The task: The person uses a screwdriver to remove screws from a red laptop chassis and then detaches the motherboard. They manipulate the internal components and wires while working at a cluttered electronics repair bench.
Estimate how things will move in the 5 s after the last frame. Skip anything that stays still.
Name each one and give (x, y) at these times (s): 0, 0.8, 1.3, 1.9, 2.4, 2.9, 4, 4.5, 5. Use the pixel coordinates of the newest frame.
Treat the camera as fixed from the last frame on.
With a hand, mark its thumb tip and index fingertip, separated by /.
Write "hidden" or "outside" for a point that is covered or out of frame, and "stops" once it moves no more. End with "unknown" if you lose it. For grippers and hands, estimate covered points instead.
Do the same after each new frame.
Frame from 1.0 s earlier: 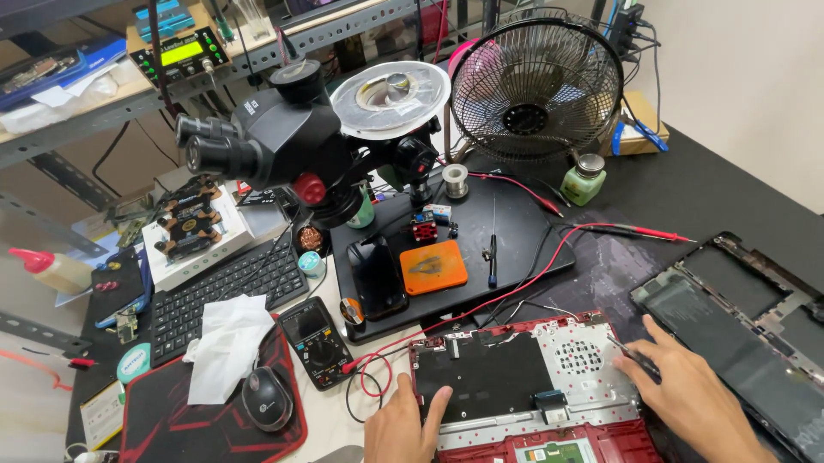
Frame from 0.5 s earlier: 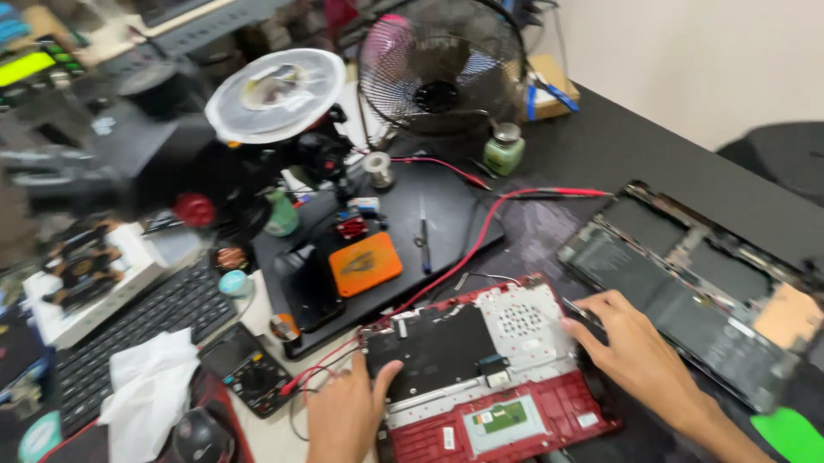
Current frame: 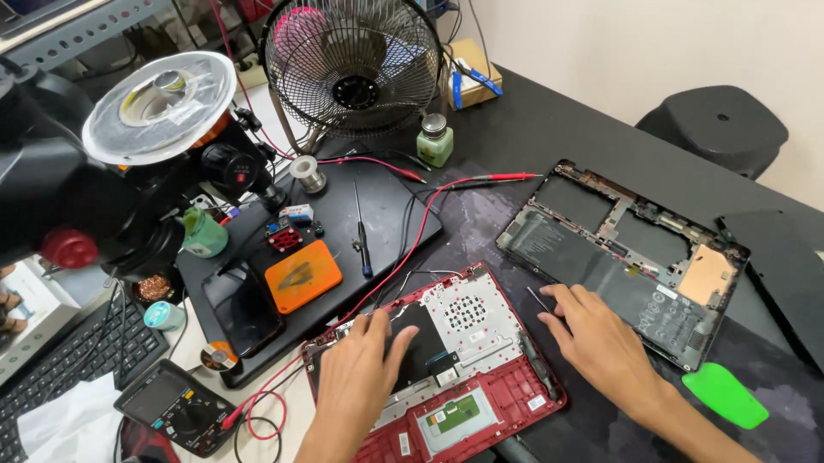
green laptop motherboard: hidden outside outside outside (784, 260) outside (382, 339) stops
flat black cover plate: (785, 277) (785, 277) (771, 264) (687, 305) (647, 293) (663, 293) stops
metal tweezers: (543, 305) (551, 306) (571, 324) stops
left hand: (408, 330)/(380, 328) (503, 327)/(496, 280) (522, 290)/(510, 259) (724, 260)/(724, 241) (713, 296)/(722, 257) (726, 218)/(729, 212) (344, 369)/(337, 356) (350, 371)/(339, 347) (342, 369)/(334, 347)
right hand: (544, 318)/(549, 294) (543, 331)/(542, 292) (751, 303)/(799, 249) (661, 329)/(696, 266) (755, 289)/(818, 261) outside/(805, 256) (458, 308)/(440, 289) (460, 296)/(449, 265) (461, 288)/(447, 272)

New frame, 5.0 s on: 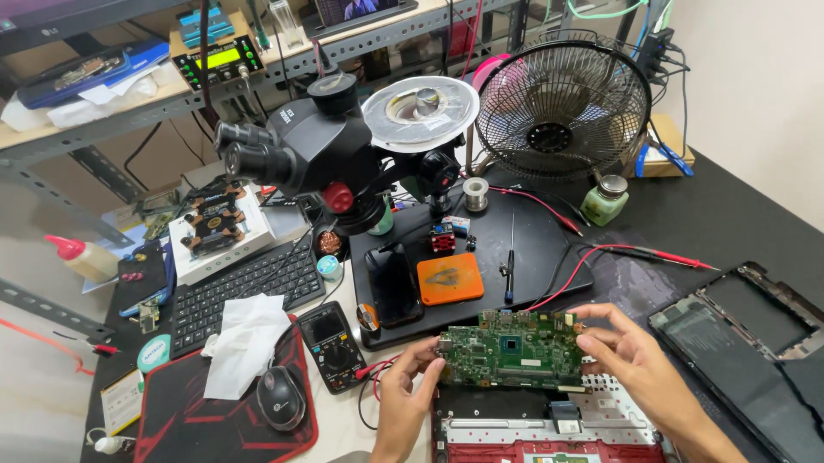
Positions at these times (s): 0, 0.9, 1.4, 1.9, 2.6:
green laptop motherboard: (511, 350) (498, 345) (498, 348) (496, 359) (501, 364)
left hand: (442, 365)/(439, 343) (439, 366)/(438, 347) (441, 369)/(437, 345) (439, 375)/(437, 348) (440, 384)/(437, 357)
right hand: (582, 339)/(570, 319) (572, 339)/(565, 320) (571, 342)/(562, 322) (569, 351)/(560, 327) (568, 356)/(558, 331)

